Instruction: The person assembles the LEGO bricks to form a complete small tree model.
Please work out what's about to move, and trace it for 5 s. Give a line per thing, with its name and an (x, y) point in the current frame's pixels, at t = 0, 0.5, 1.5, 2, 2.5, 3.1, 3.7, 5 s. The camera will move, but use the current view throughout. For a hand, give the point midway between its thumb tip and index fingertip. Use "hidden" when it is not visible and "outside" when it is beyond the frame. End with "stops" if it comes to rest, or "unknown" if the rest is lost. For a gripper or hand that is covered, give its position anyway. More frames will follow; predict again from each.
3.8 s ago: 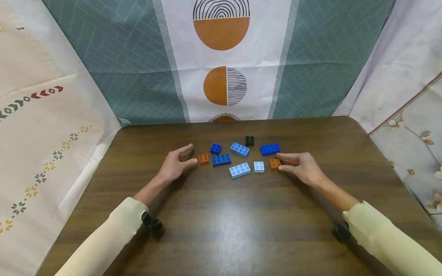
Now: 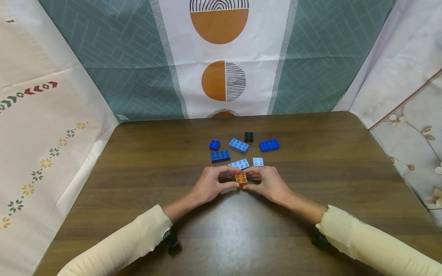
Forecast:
right hand: (240, 181) (239, 180) (241, 180) (241, 181) (241, 181) (241, 181) (241, 181) (249, 134)

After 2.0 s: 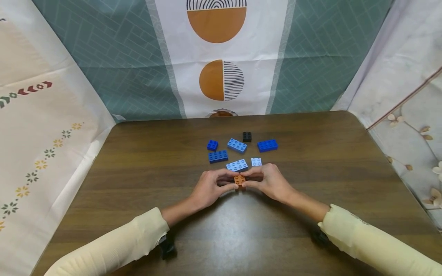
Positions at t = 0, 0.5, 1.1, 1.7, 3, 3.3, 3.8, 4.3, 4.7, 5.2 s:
small black LEGO brick: (247, 136) (247, 136) (247, 136) (247, 136) (247, 136) (247, 136) (247, 137) (249, 133) (247, 151) (242, 173)
right hand: (239, 181) (239, 182) (239, 182) (239, 182) (247, 134) (247, 133) (246, 135) (249, 131) (247, 151) (243, 173)

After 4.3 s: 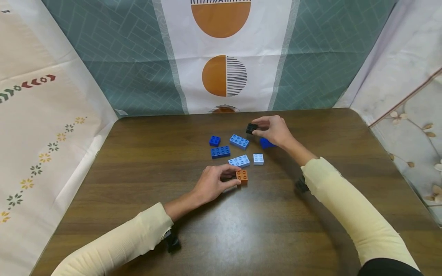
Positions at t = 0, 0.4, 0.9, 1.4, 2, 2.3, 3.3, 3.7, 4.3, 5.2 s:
small black LEGO brick: (251, 129) (250, 147) (245, 168) (243, 173) stops
right hand: (251, 128) (249, 147) (246, 169) (243, 174) stops

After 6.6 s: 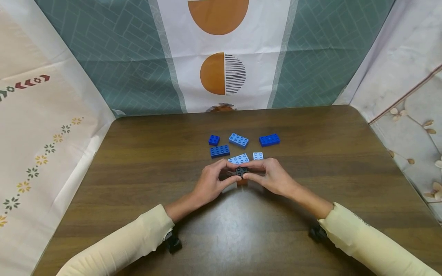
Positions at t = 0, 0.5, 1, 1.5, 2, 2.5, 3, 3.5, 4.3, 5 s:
long bright blue LEGO brick: (269, 140) (269, 140) (269, 140) (269, 140) (269, 140) (269, 140) (269, 140) (269, 140) (269, 140) (257, 164)
right hand: (240, 173) (239, 172) (239, 172) (239, 172) (240, 171) (248, 151) (260, 133) (268, 134) (268, 137) (253, 163)

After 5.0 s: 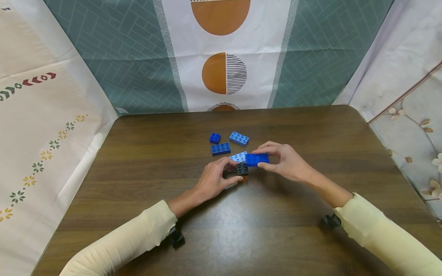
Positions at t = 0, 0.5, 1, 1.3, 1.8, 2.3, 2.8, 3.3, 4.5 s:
long dark blue LEGO brick: (220, 149) (220, 149) (220, 149) (220, 149) (220, 149) (220, 149) (221, 149) (218, 150) (230, 165)
left hand: (237, 172) (237, 172) (237, 172) (237, 172) (238, 172) (226, 152) (223, 146) (220, 147) (233, 165)
right hand: (253, 160) (251, 165) (250, 167) (249, 167) (241, 167) stops

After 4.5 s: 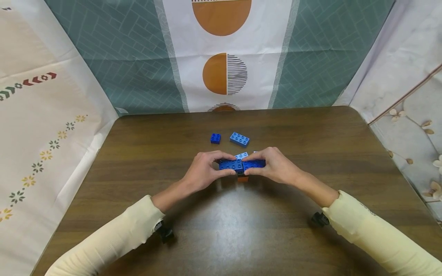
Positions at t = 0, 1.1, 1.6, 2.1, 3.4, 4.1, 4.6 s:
right hand: (242, 168) (241, 168) (239, 168) (240, 168) (241, 167) (259, 148) (248, 154)

